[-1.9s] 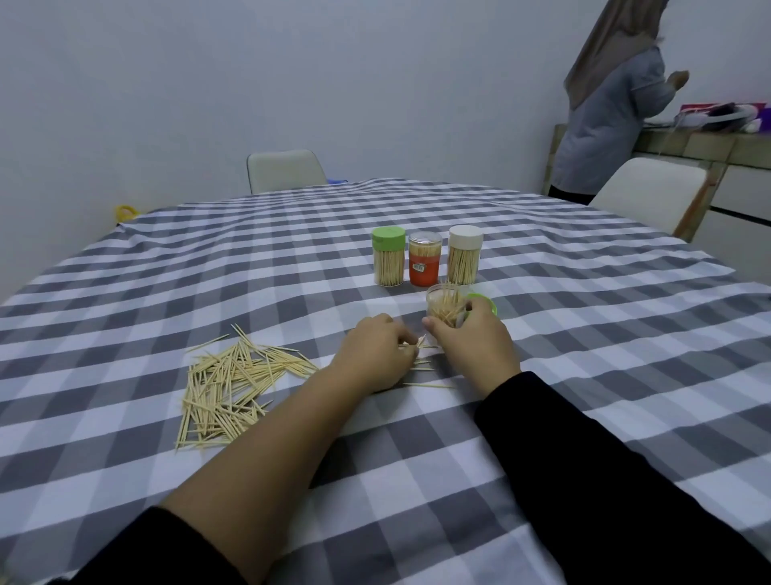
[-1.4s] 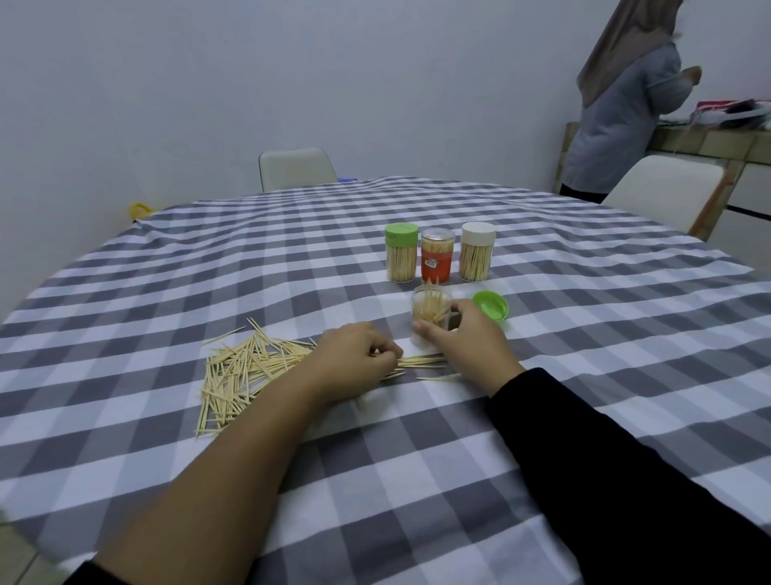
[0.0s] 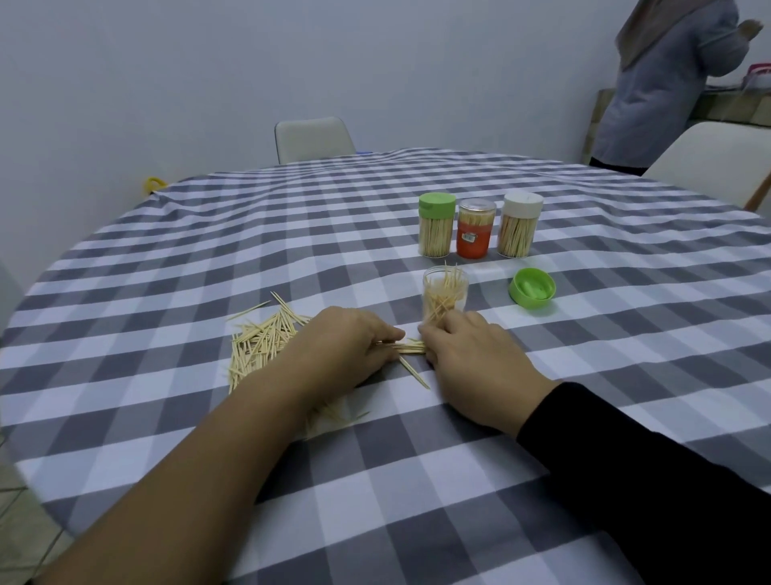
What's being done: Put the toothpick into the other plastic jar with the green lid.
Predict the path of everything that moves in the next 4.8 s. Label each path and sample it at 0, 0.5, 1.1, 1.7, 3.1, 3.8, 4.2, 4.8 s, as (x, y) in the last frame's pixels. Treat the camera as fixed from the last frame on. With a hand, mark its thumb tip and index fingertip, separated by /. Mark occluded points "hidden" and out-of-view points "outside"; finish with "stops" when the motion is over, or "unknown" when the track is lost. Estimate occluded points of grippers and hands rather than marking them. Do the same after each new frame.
bunch of toothpicks: (411, 346) (433, 352) (479, 316) (472, 249) hidden hidden hidden hidden
left hand: (400, 344)/(408, 323) (398, 359)/(405, 352) (399, 336)/(401, 330) (393, 342)/(415, 298) (437, 257)/(448, 254) (337, 342)/(360, 302) (341, 332)/(369, 319) (308, 338)/(347, 311)
right hand: (428, 339)/(416, 321) (456, 332)/(446, 338) (495, 319)/(485, 326) (471, 236)/(457, 235) (471, 246)/(468, 229) (501, 344)/(489, 349) (422, 344)/(406, 353) (349, 347)/(357, 338)

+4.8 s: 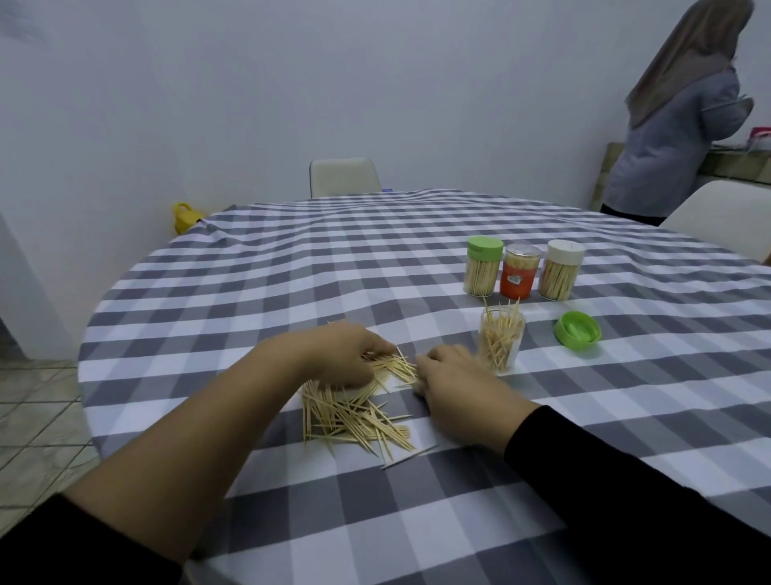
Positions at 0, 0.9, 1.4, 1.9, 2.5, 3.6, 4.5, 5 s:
bunch of toothpicks: hidden hidden hidden (384, 296) (435, 251) (489, 310) hidden hidden
bunch of toothpicks: hidden hidden hidden (427, 328) (564, 266) (510, 309) hidden hidden
left hand: (371, 367)/(403, 343) (356, 357)/(367, 348) (363, 355)/(376, 349) (381, 300)/(388, 309) (435, 240)/(440, 229) (497, 297)/(501, 294) (530, 339)/(520, 306) (505, 345)/(493, 313)
right hand: (410, 378)/(415, 370) (410, 358)/(404, 355) (430, 354)/(422, 351) (451, 335)/(436, 332) (568, 251)/(553, 252) (514, 296)/(500, 296) (515, 294)/(504, 278) (497, 309)/(482, 285)

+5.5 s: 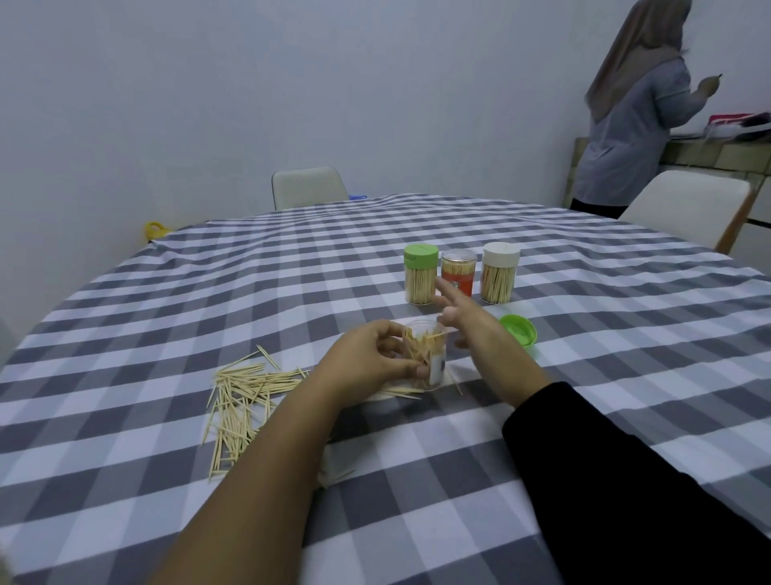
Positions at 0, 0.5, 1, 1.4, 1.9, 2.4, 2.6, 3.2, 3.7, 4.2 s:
bunch of toothpicks: hidden hidden hidden hidden hidden hidden hidden hidden (303, 327) (339, 273)
bunch of toothpicks: hidden hidden hidden hidden hidden hidden hidden hidden (351, 312) (438, 279)
left hand: (430, 374)/(415, 337) (390, 357)/(401, 358) (378, 389)/(376, 389) (282, 357)/(305, 343) (278, 371)/(289, 364) (270, 393)/(297, 368) (269, 383)/(296, 369) (268, 386)/(283, 384) (295, 333)/(301, 345) (341, 262)/(353, 264)
right hand: (441, 305)/(429, 273) (452, 375)/(461, 385) (426, 421)/(440, 422) (375, 396)/(376, 393) (343, 398)/(329, 385) (284, 406)/(323, 383) (311, 401)/(317, 391) (347, 385)/(348, 371) (368, 317)/(358, 322) (437, 265)/(423, 270)

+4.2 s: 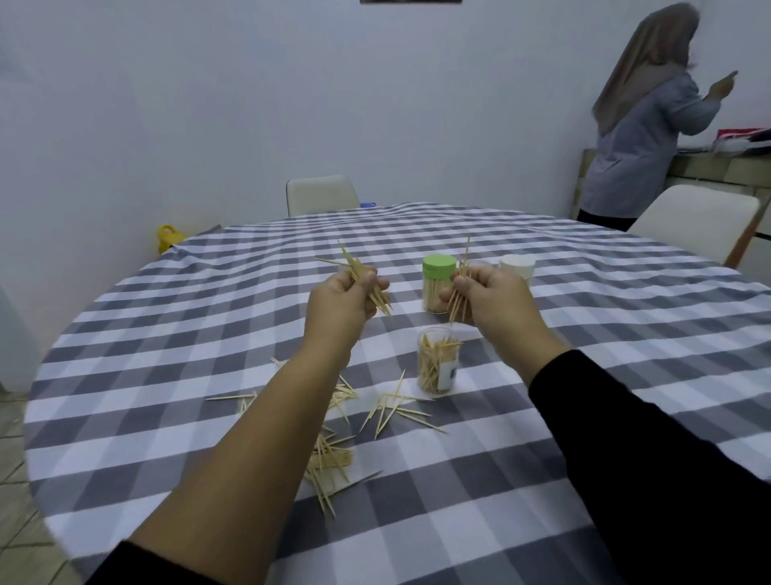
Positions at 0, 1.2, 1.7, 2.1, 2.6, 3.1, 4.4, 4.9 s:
left hand: (368, 272)/(380, 274) (429, 309)/(446, 314) (424, 318)/(436, 322) (430, 301)/(450, 318) (429, 309)/(444, 322) (398, 329)/(409, 325) (251, 385)/(275, 369) (310, 396)/(302, 357)
right hand: (459, 276)/(447, 281) (454, 316)/(437, 301) (455, 318)/(441, 302) (461, 319)/(437, 311) (436, 325)/(428, 324) (459, 344)/(456, 364) (395, 400)/(387, 401) (332, 407)/(384, 405)

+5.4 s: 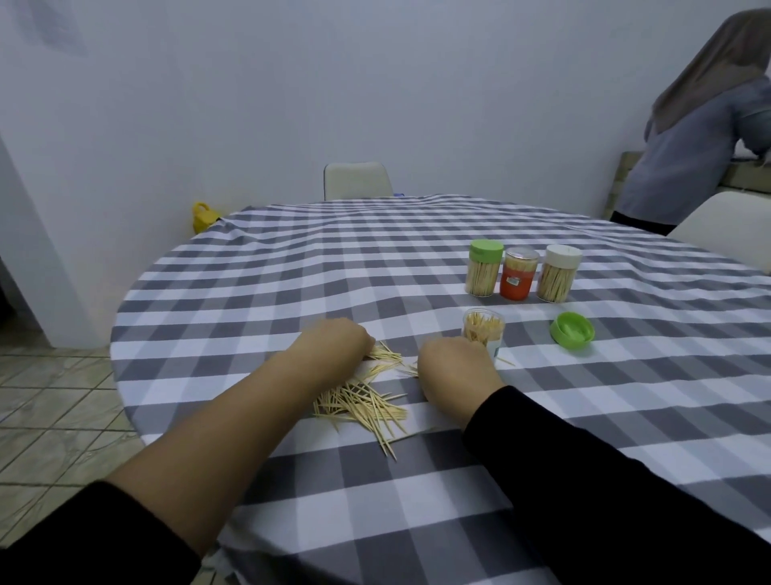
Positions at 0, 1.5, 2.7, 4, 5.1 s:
bunch of toothpicks: (377, 351) (454, 275) hidden hidden hidden
bunch of toothpicks: (412, 369) (494, 300) hidden hidden hidden
left hand: (350, 347)/(366, 343) (455, 269)/(465, 262) (467, 293)/(481, 276) (468, 348)/(455, 295) (361, 335)/(367, 335)
right hand: (432, 357)/(429, 355) (492, 290)/(484, 292) (490, 303)/(474, 307) (524, 319)/(510, 302) (428, 375)/(434, 384)

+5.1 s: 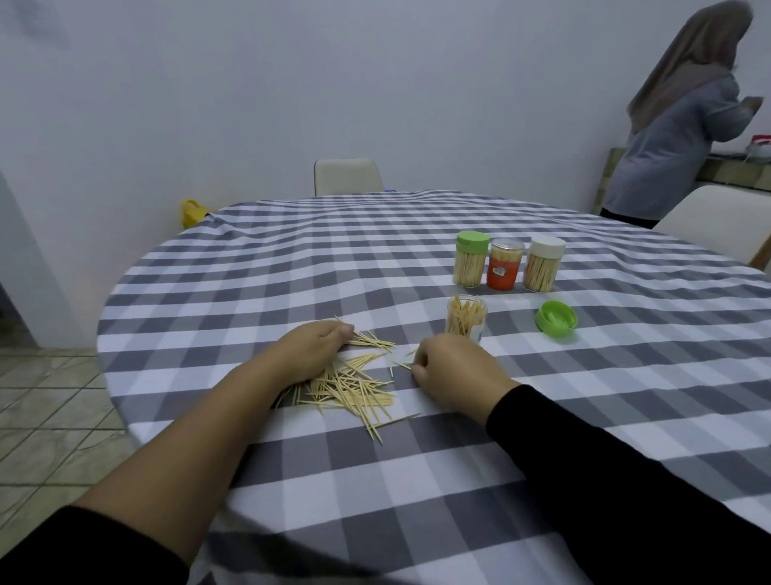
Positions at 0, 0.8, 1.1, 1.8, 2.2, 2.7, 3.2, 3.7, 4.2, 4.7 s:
bunch of toothpicks: hidden hidden hidden hidden hidden (351, 350) (343, 328) (385, 249) (446, 268) (456, 283)
bunch of toothpicks: hidden hidden hidden hidden hidden (362, 354) (376, 300) (476, 234) (488, 269) (484, 284)
left hand: (348, 324)/(355, 326) (314, 377)/(326, 335) (336, 348)/(289, 367) (343, 386)/(331, 375) (322, 371)/(326, 363) (326, 353)/(338, 333) (323, 335)/(332, 328) (388, 243)/(394, 236) (454, 261)/(456, 252) (458, 273)/(466, 269)
right hand: (414, 362)/(420, 371) (390, 343)/(388, 353) (341, 346)/(378, 346) (374, 355)/(371, 352) (381, 335)/(373, 333) (376, 340)/(371, 342) (397, 303)/(392, 311) (477, 220)/(464, 225) (488, 265)/(474, 266) (477, 280)/(469, 284)

